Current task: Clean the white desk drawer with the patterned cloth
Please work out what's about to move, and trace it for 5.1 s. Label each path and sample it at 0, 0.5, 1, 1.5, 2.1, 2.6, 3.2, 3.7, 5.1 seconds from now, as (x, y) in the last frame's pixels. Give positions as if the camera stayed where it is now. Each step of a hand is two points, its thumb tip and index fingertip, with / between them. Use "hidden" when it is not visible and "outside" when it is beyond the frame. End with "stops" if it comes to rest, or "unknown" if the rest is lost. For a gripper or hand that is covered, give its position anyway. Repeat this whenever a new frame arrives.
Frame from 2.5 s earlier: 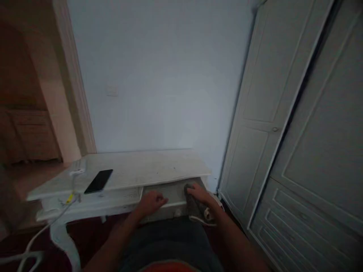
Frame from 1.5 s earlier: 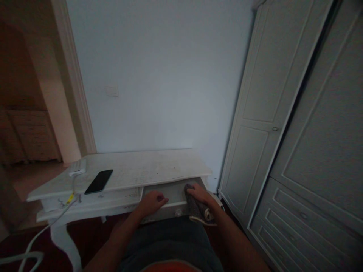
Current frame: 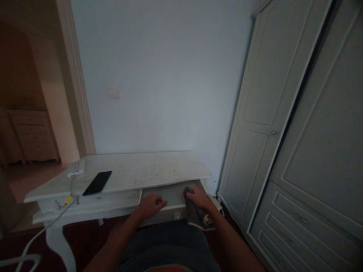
brown patterned cloth with beige trim: (197, 211) (175, 217) (195, 215) (188, 210) (198, 213) (177, 213) (197, 207) (181, 209) (196, 207)
left hand: (167, 200)/(161, 208) (160, 189)/(163, 205) (169, 203)/(163, 211) (166, 195)/(165, 208) (168, 196)/(165, 209) (166, 197)/(167, 199) (167, 195)/(165, 206) stops
right hand: (187, 194)/(189, 196) (158, 211)/(162, 205) (191, 208)/(188, 198) (173, 219)/(174, 204) (191, 212)/(190, 200) (158, 223)/(159, 203) (183, 215)/(187, 201) (162, 215)/(165, 205) (181, 208)/(184, 204)

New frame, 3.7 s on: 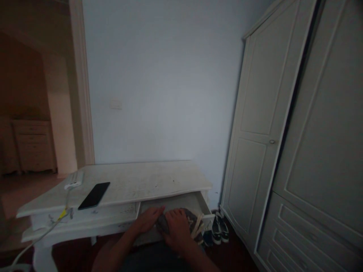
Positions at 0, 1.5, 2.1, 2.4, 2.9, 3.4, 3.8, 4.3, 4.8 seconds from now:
brown patterned cloth with beige trim: (180, 225) (197, 223) (196, 222) (195, 223) (194, 222) (182, 225) (202, 230) (172, 231) (202, 228)
right hand: (161, 232)/(164, 220) (180, 223)/(184, 218) (176, 225)/(180, 220) (176, 224)/(180, 219) (175, 225)/(178, 220) (166, 233)/(167, 223) (190, 220)/(193, 218) (155, 236)/(158, 225) (190, 219)/(192, 214)

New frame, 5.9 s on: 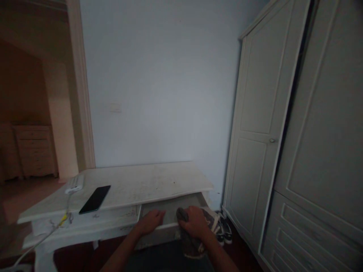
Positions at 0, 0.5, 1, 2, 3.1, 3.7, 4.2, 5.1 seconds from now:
brown patterned cloth with beige trim: (194, 230) (179, 235) (195, 232) (157, 233) (157, 232) (158, 230) (164, 230) (149, 233)
left hand: (166, 209)/(161, 224) (163, 206)/(164, 219) (161, 203)/(165, 209) (148, 215)/(153, 210) (149, 237)/(158, 224) (155, 236)/(160, 222) (161, 233)/(168, 220) (145, 236)/(155, 220)
right hand: (179, 221)/(183, 219) (165, 233)/(169, 225) (180, 223)/(184, 219) (179, 223)/(186, 224) (189, 233)/(196, 224) stops

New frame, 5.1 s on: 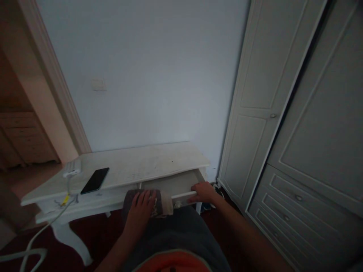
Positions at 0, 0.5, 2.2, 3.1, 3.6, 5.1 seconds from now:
brown patterned cloth with beige trim: (151, 204) (151, 203) hidden (145, 194) (144, 197) hidden

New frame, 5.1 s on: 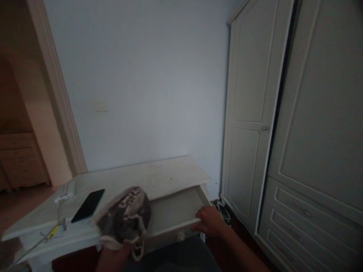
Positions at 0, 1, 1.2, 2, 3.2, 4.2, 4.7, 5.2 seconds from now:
brown patterned cloth with beige trim: hidden hidden hidden hidden (171, 231) (180, 212) (200, 210) (188, 203)
right hand: (191, 229)/(199, 221) (191, 230)/(198, 221) (191, 230)/(198, 221) (191, 230)/(198, 220) (161, 253)/(164, 219) (171, 255)/(173, 203) (202, 206)/(199, 207) (200, 187)/(188, 192)

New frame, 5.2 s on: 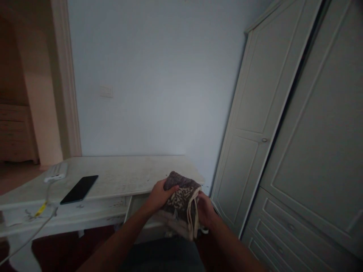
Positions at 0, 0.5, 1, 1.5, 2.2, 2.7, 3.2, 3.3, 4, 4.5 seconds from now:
brown patterned cloth with beige trim: (181, 202) (186, 185) (188, 220) (180, 220) (182, 222) (199, 217) (174, 228) (177, 228) (184, 224) (180, 223)
left hand: (179, 185)/(176, 183) (181, 191)/(182, 184) (168, 218)/(167, 212) (168, 221)/(163, 221) (169, 221)/(163, 223) (162, 233)/(162, 217) (159, 232)/(159, 225) (159, 234)/(160, 224) (157, 235)/(158, 226) (160, 237)/(164, 221)
right hand: (196, 188)/(183, 191) (196, 190)/(189, 182) (193, 247)/(194, 224) (183, 240)/(180, 211) (183, 234)/(180, 215) (201, 228)/(196, 213) (173, 239)/(168, 228) (177, 239)/(172, 229) (186, 241)/(178, 223) (178, 232)/(176, 213)

